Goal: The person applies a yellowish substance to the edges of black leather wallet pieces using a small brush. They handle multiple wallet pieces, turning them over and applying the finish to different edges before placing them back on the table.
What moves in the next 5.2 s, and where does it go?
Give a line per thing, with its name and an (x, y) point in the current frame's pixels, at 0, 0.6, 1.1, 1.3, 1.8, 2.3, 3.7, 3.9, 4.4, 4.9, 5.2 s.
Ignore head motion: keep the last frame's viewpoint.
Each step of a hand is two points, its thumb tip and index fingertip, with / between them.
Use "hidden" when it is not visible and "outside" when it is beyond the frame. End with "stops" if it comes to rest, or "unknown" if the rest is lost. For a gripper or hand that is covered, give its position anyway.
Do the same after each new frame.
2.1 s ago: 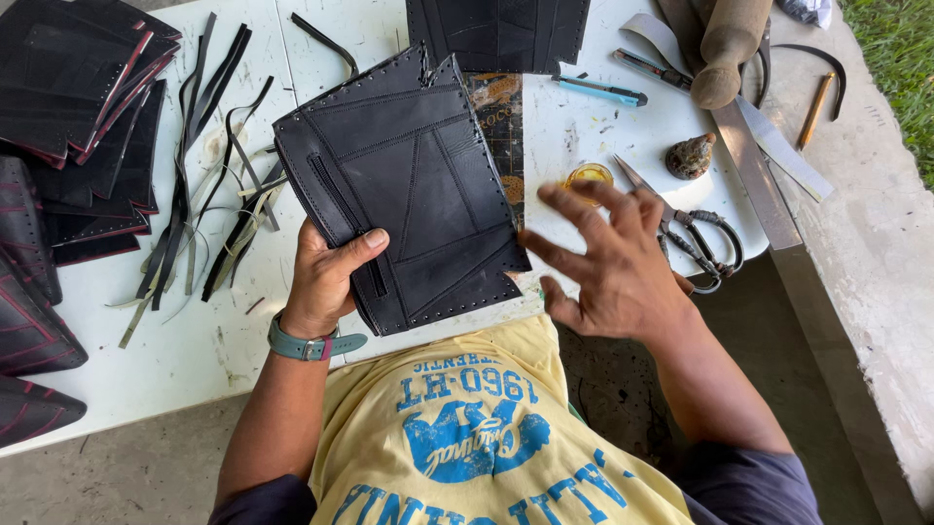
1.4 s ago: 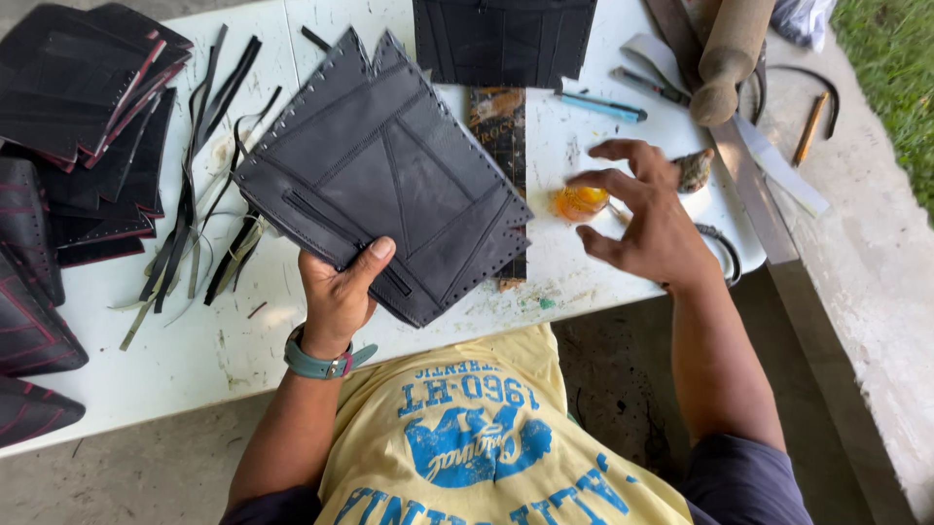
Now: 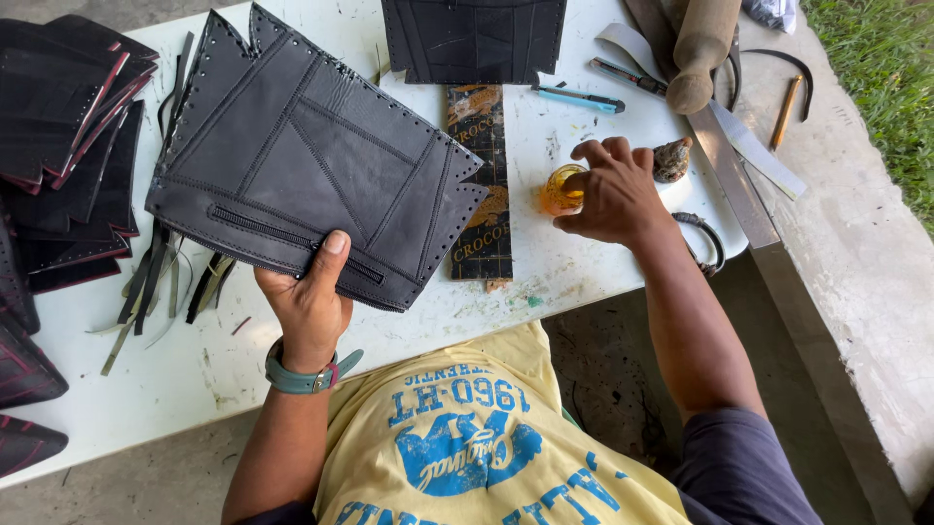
black patchwork leather wallet piece with zipper: (314, 168) (339, 160) (339, 170) (339, 170) (343, 170) (339, 169) (338, 166) (352, 164) (338, 155) (349, 160) (359, 154)
left hand: (339, 239)/(314, 211) (367, 244)/(346, 219) (372, 251)/(361, 234) (373, 251)/(358, 233) (374, 249)/(363, 233) (369, 248)/(361, 234) (357, 232)/(330, 208) (362, 227)/(337, 206) (361, 223)/(348, 207) (366, 222)/(345, 204) (376, 219)/(351, 197)
right hand: (558, 231)/(566, 199) (548, 290)/(527, 183) (531, 274)/(514, 188) (528, 267)/(510, 189) (525, 261)/(495, 200) (539, 236)/(522, 175) (506, 270)/(498, 207) (496, 282)/(467, 243) (577, 215)/(576, 185) (536, 269)/(533, 186) (518, 280)/(513, 185)

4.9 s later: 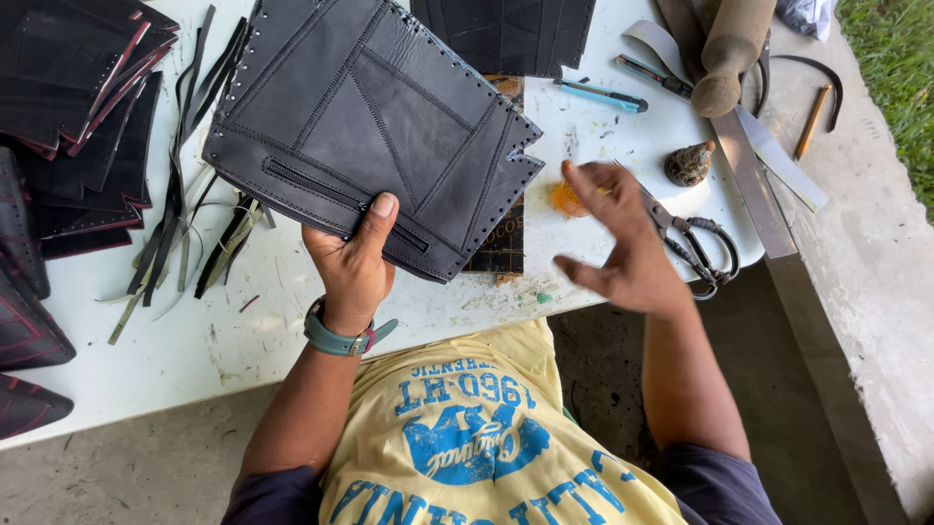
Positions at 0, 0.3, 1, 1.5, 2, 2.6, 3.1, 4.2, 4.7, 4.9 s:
black patchwork leather wallet piece with zipper: (375, 139) (386, 132) (392, 116) (399, 108) (408, 112) (390, 96) (520, 17) (522, 4) (518, 12) (518, 12)
left hand: (388, 204)/(368, 183) (399, 201)/(375, 177) (403, 176)/(370, 151) (403, 165)/(370, 142) (390, 166)/(360, 124) (330, 109)/(310, 78) (513, 3)/outside outside outside (392, 89)/(380, 48)
right hand: (556, 264)/(562, 179) (536, 274)/(542, 176) (529, 271)/(493, 226) (527, 275)/(494, 241) (557, 217)/(541, 169) (689, 204)/(754, 153) (713, 200)/(786, 150) (700, 196)/(741, 162) (687, 196)/(728, 157) (677, 196)/(737, 159)

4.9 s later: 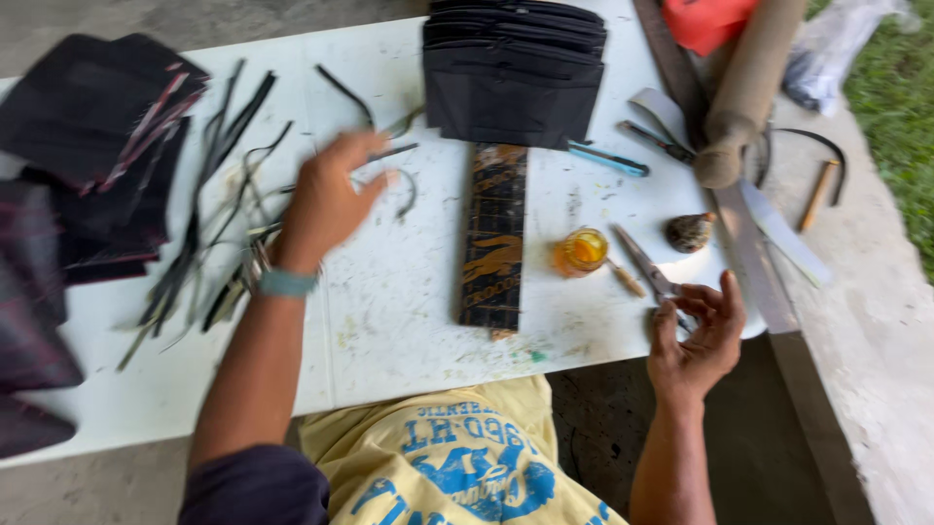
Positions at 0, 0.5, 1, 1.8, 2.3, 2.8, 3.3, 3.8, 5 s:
black leather wallet piece with red lining: (88, 109) (88, 109) (113, 109) (329, 275) (329, 280) (346, 334) (345, 316) (336, 327) (408, 320)
black leather wallet piece with red lining: hidden hidden hidden hidden (265, 247) (276, 300) stops
small wooden-handled brush: (623, 276) (623, 276) (623, 276) (623, 276) (703, 284) (688, 277) (688, 279) (676, 268) (658, 257)
left hand: (395, 176)/(385, 139) (174, 202)/(109, 165) (111, 147)/(101, 156) (315, 270)/(276, 230) (309, 268)/(263, 239) (324, 315)/(335, 285) (304, 321)/(314, 299) (308, 336)/(310, 295) (357, 345)/(382, 331)
right hand: (676, 292)/(737, 263) (517, 325)/(523, 271) (541, 351)/(541, 299) (641, 312)/(675, 250) (701, 276)/(750, 249) (696, 283)/(749, 257) (698, 283)/(749, 263) (702, 283)/(755, 244) (677, 261)/(713, 214)

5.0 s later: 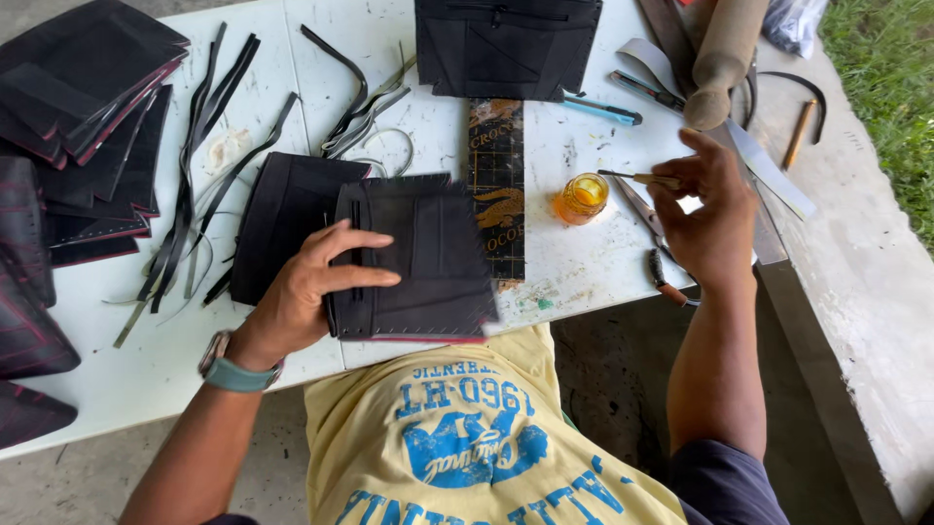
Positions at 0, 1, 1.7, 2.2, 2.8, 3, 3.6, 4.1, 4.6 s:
black leather wallet piece with red lining: (412, 260) (387, 290) (425, 284) (434, 293) (407, 306) (405, 309) (428, 286) (453, 284) (453, 283)
small wooden-handled brush: (642, 178) (687, 165) (560, 219) (533, 224) (631, 176) (613, 184) (711, 176) (572, 247) (575, 249)
left hand: (361, 292)/(387, 272) (360, 256)/(357, 227) (401, 228)/(405, 187) (414, 234)/(424, 197) (376, 250)/(383, 217) (375, 254)/(384, 229) (408, 233)/(415, 209) (434, 228)/(445, 192) (436, 232)/(443, 200)
right hand: (657, 188)/(687, 136) (679, 187)/(718, 126) (576, 233)/(624, 158) (550, 230)/(596, 156) (642, 185)/(673, 118) (602, 182)/(609, 139) (721, 186)/(785, 158) (587, 256)/(632, 183) (593, 248)/(654, 190)

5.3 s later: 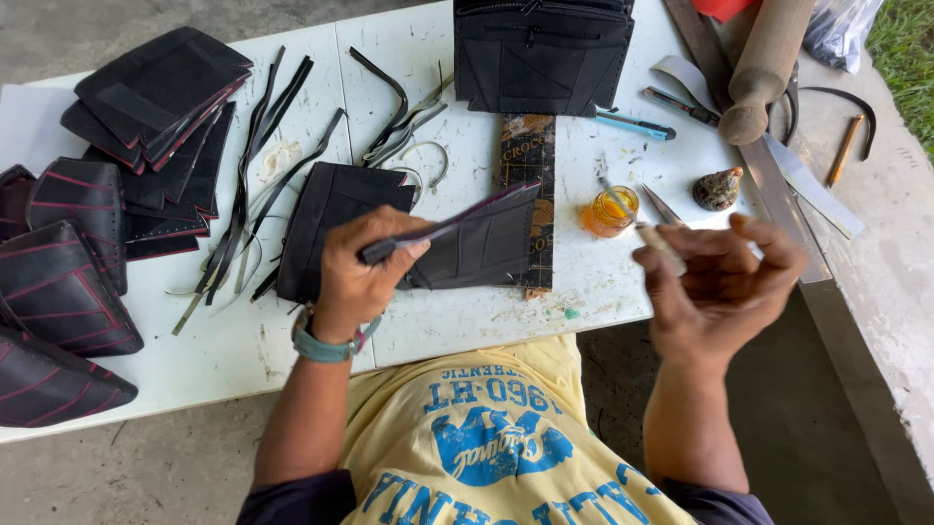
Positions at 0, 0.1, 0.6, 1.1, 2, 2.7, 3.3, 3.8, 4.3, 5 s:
black leather wallet piece with red lining: (460, 245) (466, 250) (476, 256) (463, 258) (457, 271) (463, 270) (460, 261) (461, 256) (463, 255) (452, 275)
small wooden-handled brush: (645, 230) (609, 234) (581, 230) (660, 197) (577, 248) (582, 242) (521, 262) (517, 245) (528, 239) (628, 202)
left hand: (426, 244)/(422, 230) (429, 253)/(424, 241) (434, 265)/(428, 255) (429, 277)/(413, 249) (424, 288)/(423, 270) (434, 288)/(431, 270) (429, 274)/(421, 260) (432, 272)/(424, 257) (431, 269)/(423, 255) (431, 293)/(431, 267)
right hand: (656, 248)/(732, 229) (618, 256)/(688, 240) (587, 250)/(621, 238) (663, 204)/(691, 165) (594, 261)/(645, 243) (583, 266)/(635, 252) (525, 280)/(559, 284) (513, 266)/(540, 270) (531, 254)/(581, 232) (622, 197)/(634, 168)

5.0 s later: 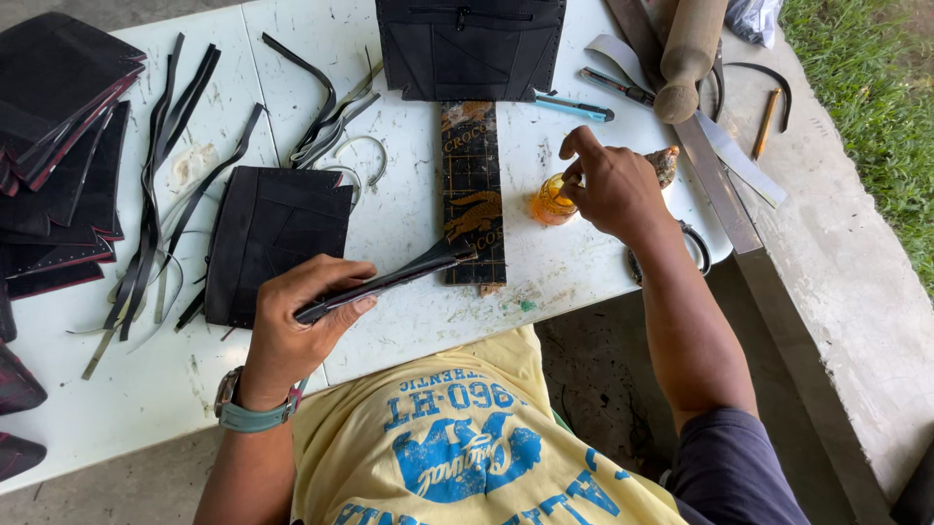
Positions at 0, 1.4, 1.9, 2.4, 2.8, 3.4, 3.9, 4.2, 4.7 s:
black leather wallet piece with red lining: (394, 277) (397, 253) (381, 268) (392, 309) (369, 292) (370, 291) (368, 282) (339, 292) (322, 325)
small wooden-handled brush: (571, 181) (463, 242) (589, 221) (450, 251) (496, 247) (483, 275) (545, 277) (593, 179) (583, 175)
left hand: (373, 299)/(369, 271) (367, 270)/(357, 260) (344, 259)/(338, 234) (359, 248)/(370, 214) (336, 255)/(342, 235) (345, 279)/(357, 267) (337, 276)/(345, 258) (317, 287)/(309, 252) (333, 329)/(329, 314)
right hand: (564, 177)/(573, 146) (472, 269)/(514, 265) (602, 229)/(665, 214) (474, 251)/(506, 206) (514, 240)/(550, 197) (507, 268)/(518, 218) (574, 270)/(592, 226) (605, 181)/(628, 145) (588, 170)/(611, 135)

